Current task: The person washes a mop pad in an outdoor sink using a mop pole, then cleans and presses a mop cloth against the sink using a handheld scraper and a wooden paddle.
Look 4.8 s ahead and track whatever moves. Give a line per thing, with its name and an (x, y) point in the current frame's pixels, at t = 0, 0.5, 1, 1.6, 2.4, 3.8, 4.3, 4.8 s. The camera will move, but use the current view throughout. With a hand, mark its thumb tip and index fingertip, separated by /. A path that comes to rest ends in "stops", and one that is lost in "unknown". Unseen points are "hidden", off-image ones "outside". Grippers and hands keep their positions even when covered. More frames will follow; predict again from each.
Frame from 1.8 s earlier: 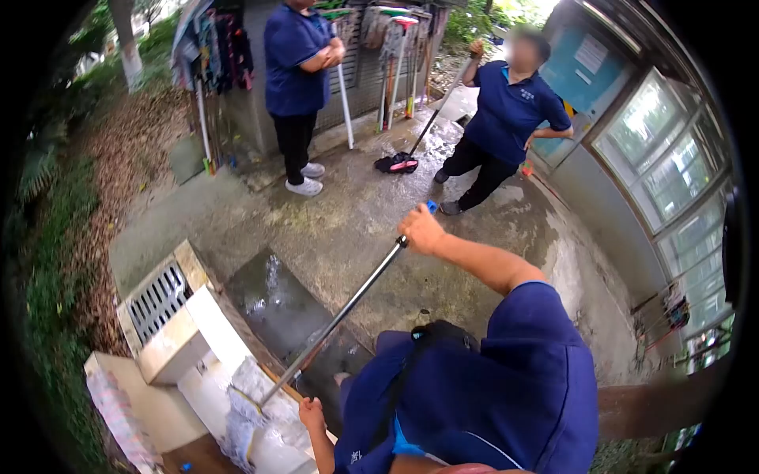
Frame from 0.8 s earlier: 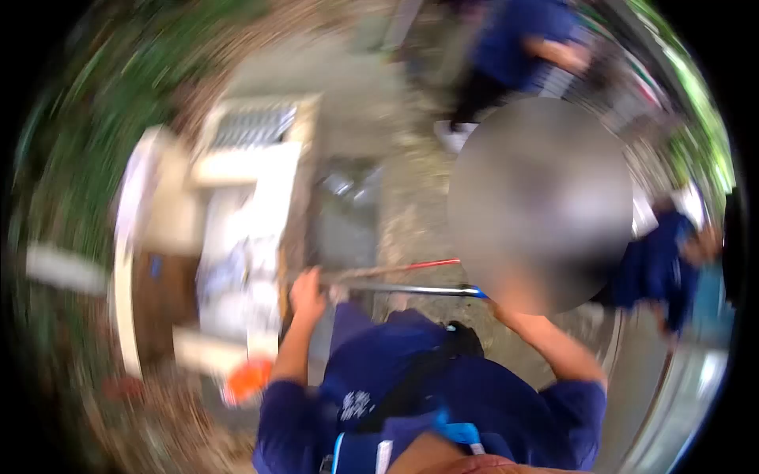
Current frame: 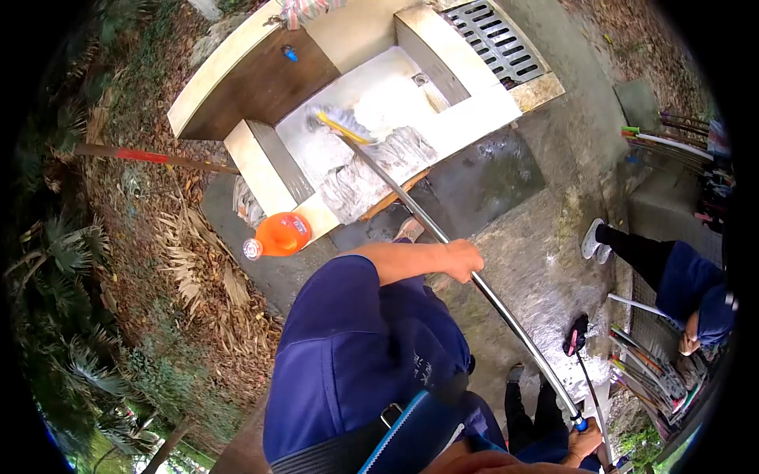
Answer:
flat mop with yellow head and metal pole: (409, 201) (397, 187) (384, 213) (402, 357) (383, 348) (405, 333) (414, 335) (432, 347)
left hand: (466, 274)/(469, 270) (438, 269)/(443, 261) (433, 271)/(442, 251) (449, 358)/(449, 372) (433, 345)/(434, 357) (440, 348)/(437, 360) (459, 369)/(457, 374) (467, 373)/(464, 382)
right hand: (582, 425)/(586, 426) (528, 435)/(532, 435) (476, 375)/(478, 384) (453, 427)/(449, 424) (436, 412)/(435, 410) (440, 409)/(440, 406) (460, 426)/(457, 417) (464, 429)/(464, 422)

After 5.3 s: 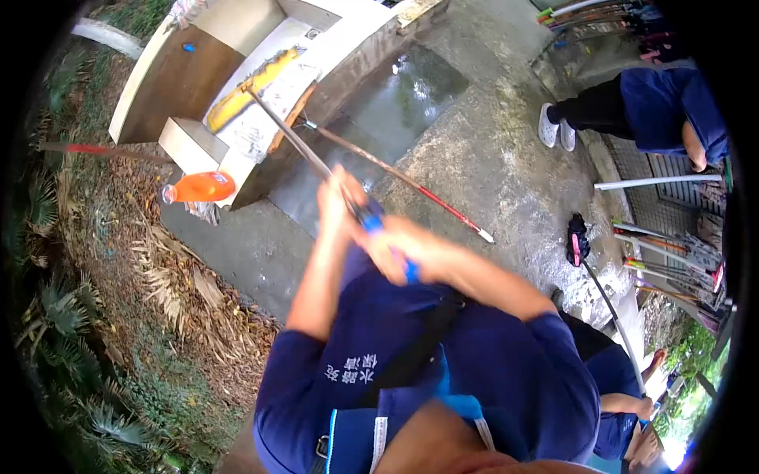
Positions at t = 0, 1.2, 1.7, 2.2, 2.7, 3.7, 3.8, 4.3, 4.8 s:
flat mop with yellow head and metal pole: (294, 140) outside (389, 16) (407, 9) outside outside outside outside outside
left hand: (338, 167)/(347, 190) (448, 57)/(441, 62) (415, 41)/(417, 46) (426, 30)/(437, 37) outside outside outside outside outside
right hand: (366, 246)/(371, 245) (461, 65)/(437, 79) (599, 95)/(590, 96) (596, 66)/(589, 67) outside unknown

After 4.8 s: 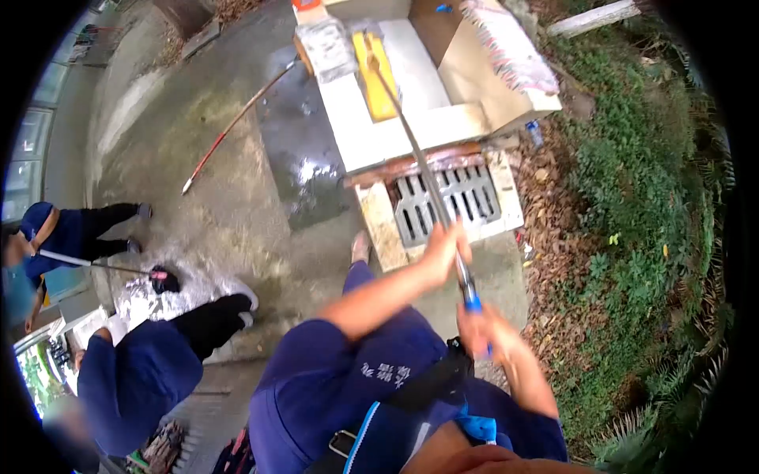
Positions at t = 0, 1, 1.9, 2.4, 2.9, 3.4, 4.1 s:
flat mop with yellow head and metal pole: (413, 142) (421, 144) (419, 139) (413, 139) (408, 133) (406, 135) (420, 159)
left hand: (461, 221)/(460, 235) (469, 240)/(465, 253) (450, 223)/(447, 236) (444, 205)/(441, 220) (453, 194)/(451, 202) (440, 183)/(440, 195) (453, 249)/(452, 264)
right hand: (463, 323)/(463, 317) (464, 319)/(461, 310) (444, 300)/(444, 292) (438, 286)/(434, 276) (459, 277)/(460, 272) (446, 242)/(446, 245) (437, 337)/(437, 328)

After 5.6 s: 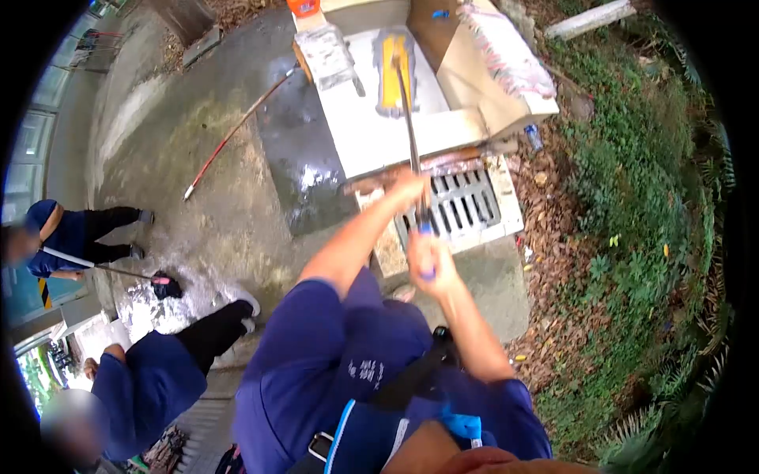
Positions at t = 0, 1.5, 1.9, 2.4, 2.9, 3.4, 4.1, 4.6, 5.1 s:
flat mop with yellow head and metal pole: (409, 124) (414, 154) (411, 153) (422, 140) (434, 151) (432, 137) (432, 144) (429, 137) (429, 131)
left hand: (429, 184)/(427, 193) (442, 198)/(441, 210) (444, 207)/(445, 218) (441, 183)/(442, 194) (451, 189)/(451, 204) (451, 199)/(449, 216) (447, 214)/(446, 226) (447, 200)/(444, 214) (442, 193)/(439, 207)
right hand: (420, 243)/(419, 239) (442, 279)/(452, 280) (448, 281)/(447, 274) (454, 246)/(446, 242) (456, 263)/(458, 264) (450, 273)/(453, 274) (442, 281)/(446, 281) (447, 263)/(454, 266) (442, 234)/(444, 240)

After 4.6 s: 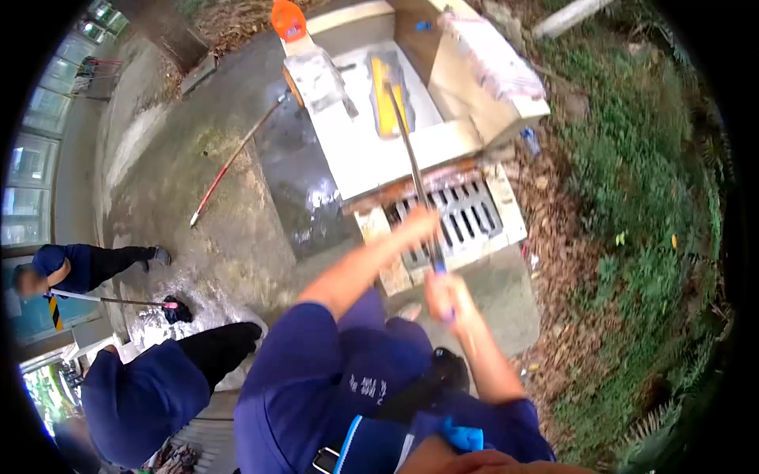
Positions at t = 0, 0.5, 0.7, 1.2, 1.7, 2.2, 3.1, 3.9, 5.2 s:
flat mop with yellow head and metal pole: (409, 152) (409, 145) (408, 170) (407, 176) (407, 179) (407, 164) (409, 169) (403, 191) (393, 170)
left hand: (437, 214)/(435, 229) (430, 207)/(428, 221) (437, 260)/(434, 276) (438, 267)/(439, 282) (437, 256)/(436, 269) (431, 227)/(431, 239) (433, 229)/(433, 241) (439, 273)/(438, 292) (424, 237)/(420, 254)
right hand: (434, 278)/(441, 280) (427, 249)/(431, 254) (422, 346)/(426, 345) (425, 362)/(429, 357) (430, 339)/(425, 330) (425, 299)/(423, 293) (428, 297)/(427, 294) (429, 368)/(427, 359) (416, 319)/(416, 317)

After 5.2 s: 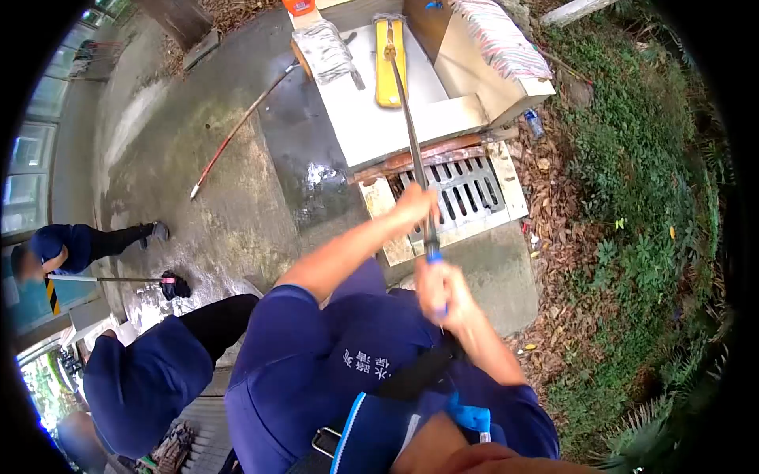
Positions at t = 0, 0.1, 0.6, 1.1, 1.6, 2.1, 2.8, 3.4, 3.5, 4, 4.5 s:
flat mop with yellow head and metal pole: (410, 128) (411, 137) (414, 136) (411, 132) (414, 130) (425, 153) (397, 116) (438, 113) (446, 117) (404, 107) (414, 167)
left hand: (436, 196)/(432, 213) (441, 226)/(441, 238) (443, 222)/(442, 236) (442, 206)/(441, 221) (438, 193)/(436, 206) (457, 215)/(457, 226) (427, 164)/(419, 169) (490, 180)/(473, 187) (505, 189)/(491, 195) (435, 152)/(421, 150) (444, 259)/(444, 274)
right hand: (431, 272)/(431, 270) (432, 314)/(430, 307) (429, 305)/(423, 298) (433, 281)/(435, 278) (432, 258)/(426, 252) (457, 290)/(450, 285) (423, 321)/(423, 313) (519, 402)/(526, 394) (539, 415)/(544, 409) (429, 250)/(438, 254) (447, 296)/(433, 319)

